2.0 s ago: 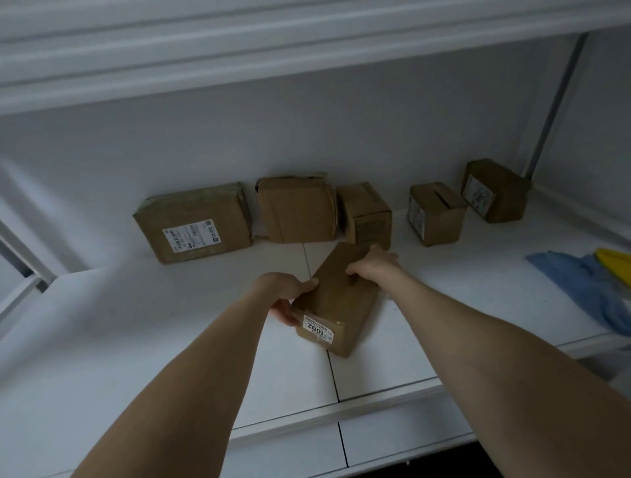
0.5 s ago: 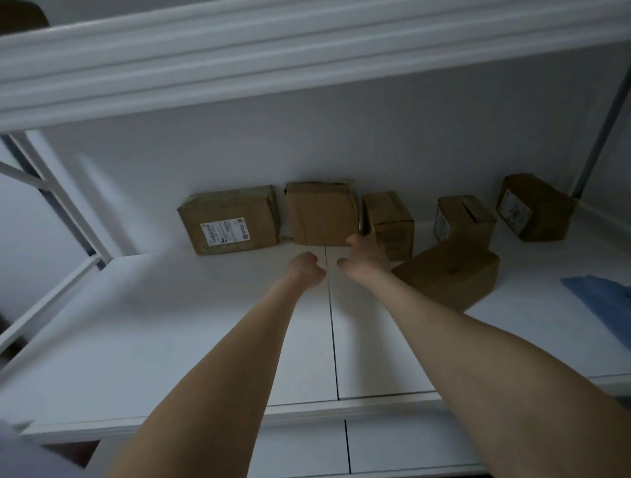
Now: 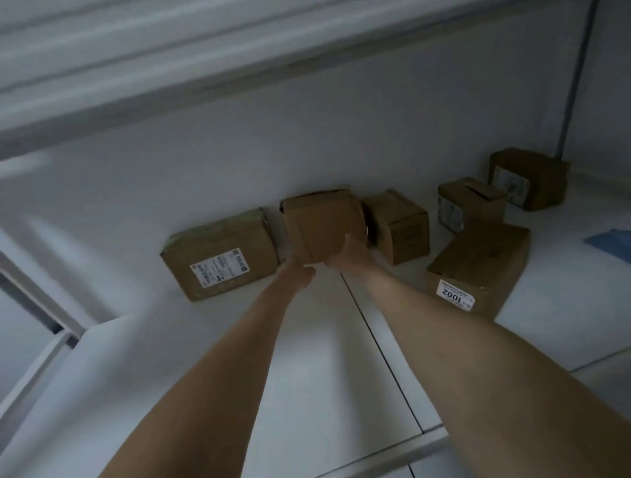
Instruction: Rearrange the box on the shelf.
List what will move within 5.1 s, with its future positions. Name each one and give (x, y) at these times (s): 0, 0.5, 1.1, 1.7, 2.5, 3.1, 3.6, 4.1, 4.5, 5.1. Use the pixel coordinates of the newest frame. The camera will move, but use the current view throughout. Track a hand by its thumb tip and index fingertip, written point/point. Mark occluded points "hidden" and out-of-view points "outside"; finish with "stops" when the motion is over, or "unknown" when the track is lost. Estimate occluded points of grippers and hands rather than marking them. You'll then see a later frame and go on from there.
brown cardboard box labeled 3004: (324, 227) (321, 227) (319, 236) (312, 266) (322, 244) stops
large taped cardboard box with shipping label: (221, 255) (221, 255) (221, 255) (221, 255) (221, 255) (221, 255) (221, 255) (221, 256) (217, 257) (212, 292)
left hand: (308, 271)/(301, 259) (310, 242)/(289, 240) (305, 231)/(285, 234) (299, 220)/(277, 241) (321, 248)/(321, 232) (304, 273)/(299, 266) (232, 295)/(225, 283) (187, 277)/(172, 276) (183, 277)/(180, 273) (165, 333)/(160, 331)
right hand: (325, 260)/(350, 234) (331, 241)/(371, 220) (334, 233)/(366, 218) (353, 276)/(357, 264) (324, 240)/(338, 231) (330, 259)/(329, 266) (258, 293)/(273, 275) (241, 259)/(282, 240) (241, 258)/(275, 242) (202, 284)/(223, 288)

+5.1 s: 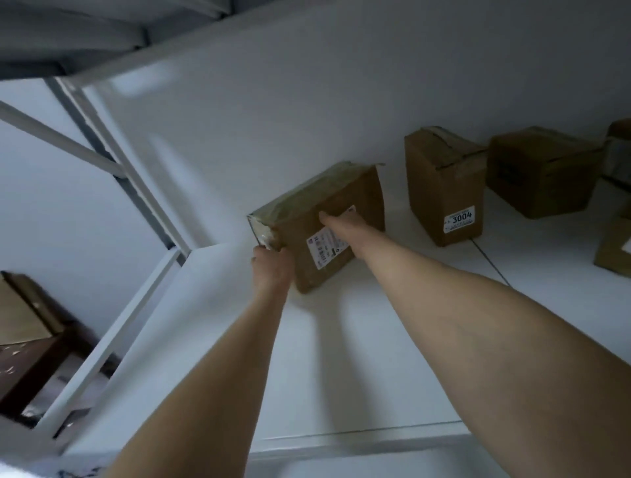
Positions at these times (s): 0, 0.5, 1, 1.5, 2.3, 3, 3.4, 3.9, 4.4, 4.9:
brown cardboard box labeled 1002: (616, 246) (616, 246) (616, 246) (616, 246) (616, 246) (616, 246) outside (530, 284) (374, 250) (369, 237)
large taped cardboard box with shipping label: (317, 225) (325, 226) (311, 229) (265, 241) (254, 248) stops
left hand: (279, 254)/(271, 254) (263, 215)/(254, 222) (274, 220)/(276, 231) (232, 240)/(231, 241) (274, 188)/(280, 178) outside/(607, 195) outside (560, 228)/(511, 251) (375, 245)/(367, 244) (371, 252)/(364, 229)
right hand: (317, 210)/(332, 220) (313, 197)/(331, 214) (293, 224)/(298, 229) (251, 243)/(261, 232) (297, 203)/(318, 200) outside outside (603, 248)/(619, 258) (400, 247)/(405, 246) (376, 240)/(390, 227)

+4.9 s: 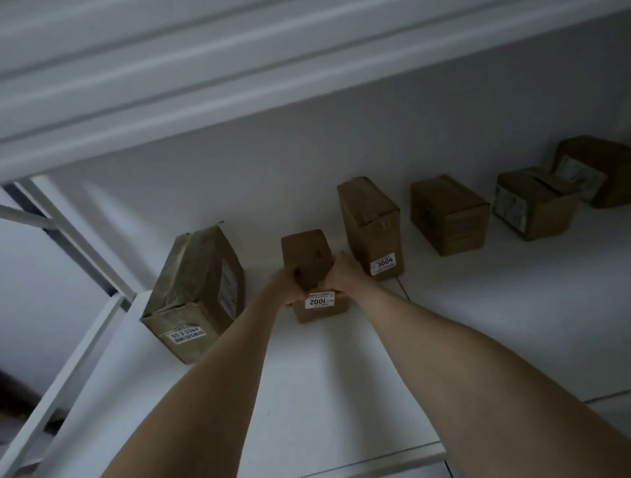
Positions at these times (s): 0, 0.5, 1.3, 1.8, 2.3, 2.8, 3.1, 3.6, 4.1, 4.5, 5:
small cardboard box with slit top: (534, 202) (534, 202) (534, 202) (540, 194) (545, 193) (553, 196) stops
blue cleaning cloth: outside outside outside outside outside outside outside (563, 268) outside (506, 306) outside
left hand: (306, 299)/(301, 276) (294, 280)/(288, 276) (515, 247)/(509, 241) (582, 216)/(569, 203) (580, 210)/(568, 199) outside outside (629, 279)/(594, 269) outside (560, 316)/(521, 299) outside
right hand: (309, 289)/(323, 273) (319, 285)/(320, 274) (519, 268)/(520, 265) (584, 206)/(589, 197) (592, 203)/(590, 198) outside outside outside outside outside outside

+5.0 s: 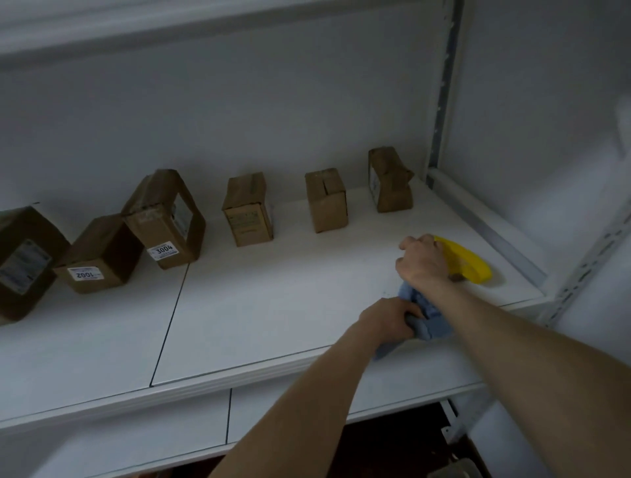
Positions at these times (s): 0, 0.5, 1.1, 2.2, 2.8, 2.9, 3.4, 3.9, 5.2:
blue cleaning cloth: (419, 317) (408, 311) (243, 275) (243, 276) (330, 286) (362, 301) (345, 251) (489, 282) (350, 287)
yellow scrub brush: (462, 260) (462, 260) (462, 260) (462, 260) (462, 260) (462, 260) (446, 255) (482, 219) (482, 255)
left hand: (413, 330)/(419, 319) (403, 308)/(405, 306) (253, 280)/(253, 276) (254, 283)/(257, 276) (329, 305)/(335, 295) (354, 309)/(365, 304) (359, 268)/(360, 254) (471, 309)/(488, 305) (349, 298)/(342, 283)
right hand: (404, 255)/(405, 243) (396, 257)/(398, 251) (305, 276)/(291, 275) (309, 274)/(297, 278) (334, 265)/(332, 269) (347, 246)/(349, 257) (457, 269)/(469, 248) (493, 227)/(497, 229) (401, 259)/(404, 250)

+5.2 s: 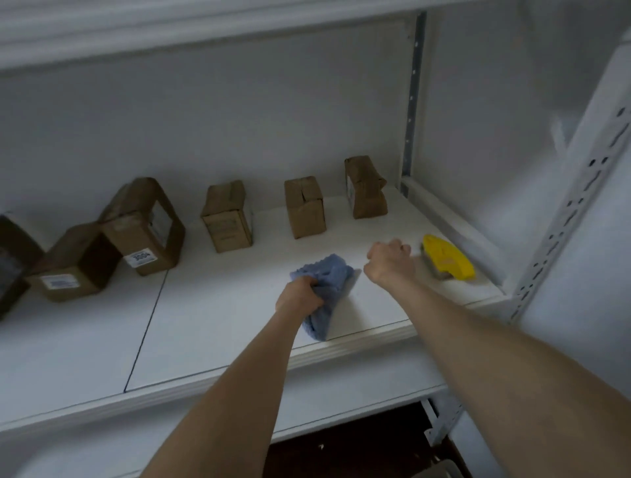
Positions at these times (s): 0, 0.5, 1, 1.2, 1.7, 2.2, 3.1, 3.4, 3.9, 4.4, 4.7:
blue cleaning cloth: (324, 290) (302, 322) (304, 281) (312, 279) (301, 266) (316, 264) (322, 257) (325, 247) (324, 230) (322, 246) (321, 267)
left hand: (322, 300)/(317, 286) (303, 324)/(297, 314) (298, 261)/(276, 261) (308, 260)/(290, 266) (301, 251)/(293, 248) (300, 247)/(294, 242) (299, 242)/(292, 245) (297, 234)/(285, 225) (275, 223)/(264, 210) (260, 223)/(260, 227) (252, 237)/(249, 235)
right hand: (371, 262)/(374, 253) (288, 285)/(302, 297) (306, 259)/(315, 254) (319, 252)/(318, 261) (312, 236)/(321, 242) (332, 254)/(333, 249) (333, 236)/(342, 221) (358, 221)/(362, 216) (377, 203)/(380, 210) (372, 209)/(370, 222) (372, 224)/(376, 228)

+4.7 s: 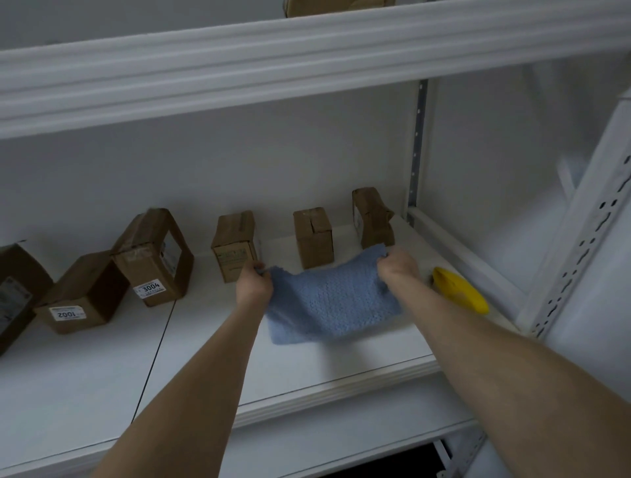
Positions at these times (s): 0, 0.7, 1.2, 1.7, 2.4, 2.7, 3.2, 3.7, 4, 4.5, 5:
blue cleaning cloth: (332, 301) (331, 326) (317, 262) (325, 305) (334, 305) (327, 306) (380, 294) (400, 302) (406, 302) (405, 301) (406, 317)
left hand: (263, 270)/(260, 268) (291, 333)/(278, 334) (267, 258)/(266, 255) (276, 300)/(273, 301) (318, 319)/(319, 308) (306, 299)/(302, 313) (347, 288)/(352, 283) (402, 322)/(397, 321) (406, 324)/(401, 322) (401, 320)/(397, 316) (368, 294)/(365, 281)
right hand: (383, 258)/(387, 261) (371, 321)/(385, 308) (370, 254)/(377, 249) (378, 311)/(385, 299) (342, 286)/(341, 283) (318, 307)/(321, 310) (395, 284)/(399, 291) (413, 315)/(418, 307) (423, 311)/(426, 301) (409, 310)/(413, 302) (385, 277)/(394, 281)

